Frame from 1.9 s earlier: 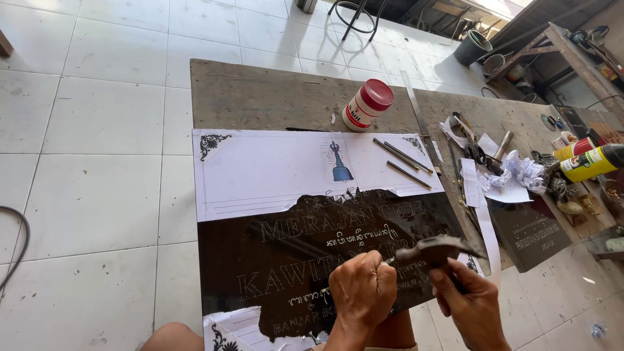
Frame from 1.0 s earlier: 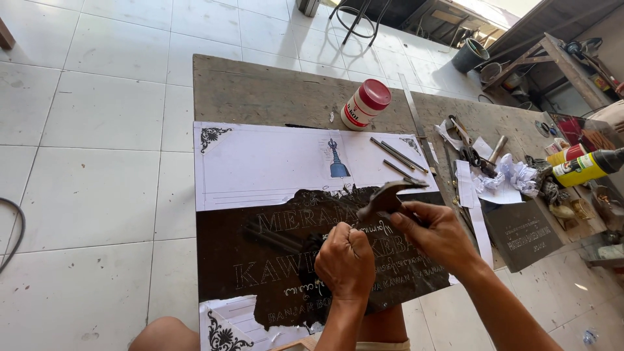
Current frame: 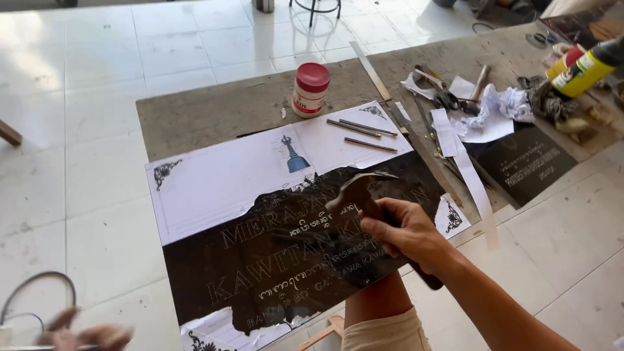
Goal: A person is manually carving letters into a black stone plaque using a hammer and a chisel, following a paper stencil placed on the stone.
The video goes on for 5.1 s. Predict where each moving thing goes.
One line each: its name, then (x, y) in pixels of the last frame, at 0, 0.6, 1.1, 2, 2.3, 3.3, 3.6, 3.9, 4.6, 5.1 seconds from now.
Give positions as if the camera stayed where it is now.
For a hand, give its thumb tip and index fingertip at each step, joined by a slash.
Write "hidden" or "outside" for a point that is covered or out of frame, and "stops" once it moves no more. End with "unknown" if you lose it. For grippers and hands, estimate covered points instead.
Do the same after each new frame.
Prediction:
claw hammer with dark handle: (371, 207) (339, 249) (330, 247) (273, 217) (286, 197) (335, 185) (349, 178) (359, 189) (324, 233) (304, 255)
thin metal chisel: hidden (265, 265) (285, 278) (284, 257) (283, 250) (305, 236) (315, 231) (277, 250) (272, 264) (290, 283)
right hand: (364, 226)/(360, 219) (334, 267)/(333, 252) (323, 265)/(336, 250) (266, 231)/(284, 225) (279, 211)/(290, 206) (324, 196)/(325, 195) (340, 190)/(342, 191) (351, 204)/(346, 194) (316, 252)/(324, 234) (298, 271)/(301, 247)

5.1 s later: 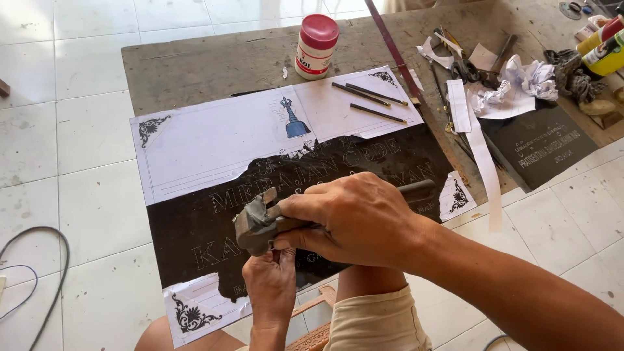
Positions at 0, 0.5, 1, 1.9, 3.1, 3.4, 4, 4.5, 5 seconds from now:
claw hammer with dark handle: (288, 224) (263, 197) (282, 165) (332, 139) (468, 235) (459, 243) (443, 228) (409, 178) (366, 148)
thin metal chisel: (276, 253) (276, 232) (288, 219) (311, 202) (348, 246) (345, 242) (341, 232) (331, 217) (316, 207)
left hand: (290, 239)/(289, 242) (299, 235)/(290, 240) (306, 231)/(295, 232) (314, 231)/(310, 227) (379, 250)/(371, 260) (372, 245)/(362, 255) (366, 227)/(357, 241) (347, 202)/(345, 216) (325, 187)/(328, 199)
right hand: (279, 241)/(286, 216) (259, 215)/(268, 202) (268, 187)/(275, 170) (324, 159)/(323, 150) (460, 237)/(456, 246) (449, 243)/(445, 252) (431, 230)/(431, 229) (403, 185)/(398, 178) (358, 159)/(361, 162)

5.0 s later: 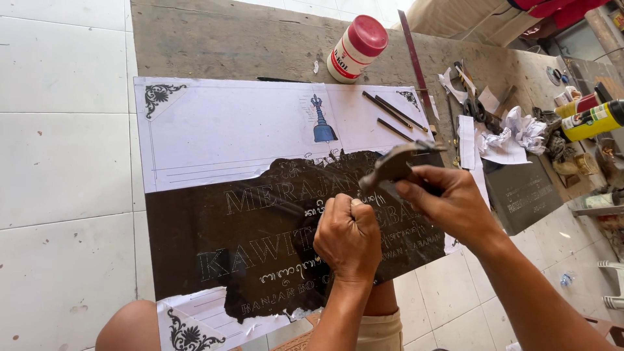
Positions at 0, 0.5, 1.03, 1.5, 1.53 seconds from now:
claw hammer with dark handle: (409, 175) (429, 186) (345, 283) (312, 312) (308, 309)
thin metal chisel: (341, 226) (261, 231) hidden hidden hidden
left hand: (356, 207)/(356, 219) (281, 228)/(271, 237) (295, 270)/(286, 262) (278, 315)/(278, 314) (280, 312)/(280, 311)
right hand: (399, 186)/(399, 188) (411, 195)/(403, 192) (343, 295)/(350, 277) (326, 277)/(345, 291) (325, 273)/(340, 287)

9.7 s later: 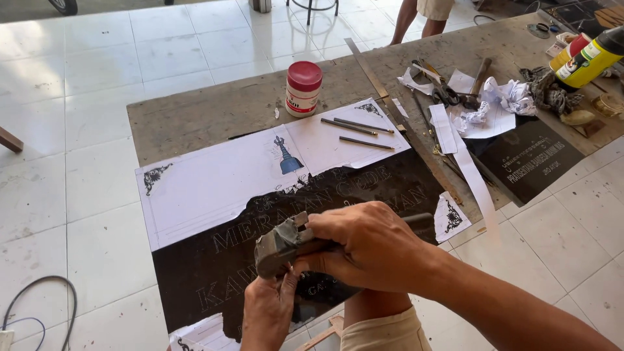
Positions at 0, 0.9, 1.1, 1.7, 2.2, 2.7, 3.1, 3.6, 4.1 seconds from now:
claw hammer with dark handle: (310, 247) (259, 249) (252, 270) (253, 316) (326, 222) (359, 184) (362, 194) (391, 207) (352, 204)
thin metal chisel: (283, 275) (273, 274) (278, 293) (277, 273) (276, 255) (310, 233) (319, 243) (321, 233) (300, 242)
left hand: (300, 271)/(294, 271) (297, 276)/(289, 265) (288, 287)/(285, 273) (285, 304)/(288, 310) (300, 264)/(285, 259) (313, 257)/(307, 243) (318, 264)/(316, 254) (324, 257)/(320, 246) (311, 262)/(306, 258)
right hand: (295, 269)/(316, 249) (254, 263)/(254, 240) (245, 281)/(261, 262) (268, 292)/(278, 301) (328, 247)/(320, 234) (354, 192)/(350, 189) (358, 206)/(356, 204) (385, 217)/(382, 214) (346, 214)/(343, 205)

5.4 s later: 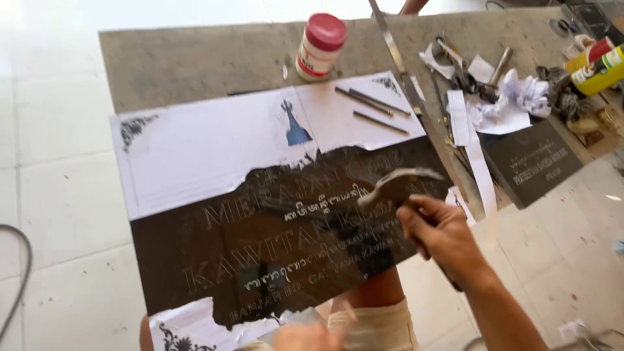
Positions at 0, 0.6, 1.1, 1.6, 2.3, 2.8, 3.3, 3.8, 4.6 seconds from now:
claw hammer with dark handle: (411, 203) (333, 227) (258, 250) (265, 217) (320, 168) (366, 160) (393, 185) (346, 201) (375, 164)
thin metal chisel: hidden (259, 262) hidden hidden (291, 223) (313, 218) (331, 220) (285, 230) (322, 218)
left hand: (350, 300)/(319, 328) (285, 251)/(271, 253) (275, 275)/(263, 269) (264, 279)/(262, 286) (309, 236)/(297, 236) (317, 239)/(306, 239) (324, 243)/(322, 238) (307, 242)/(294, 246) (322, 243)/(315, 241)
right hand: (403, 218)/(396, 211) (324, 243)/(329, 228) (286, 240)/(286, 251) (273, 221)/(291, 232) (314, 183)/(313, 176) (356, 177)/(358, 179) (384, 195)/(385, 195) (335, 217)/(330, 198) (362, 180)/(361, 175)

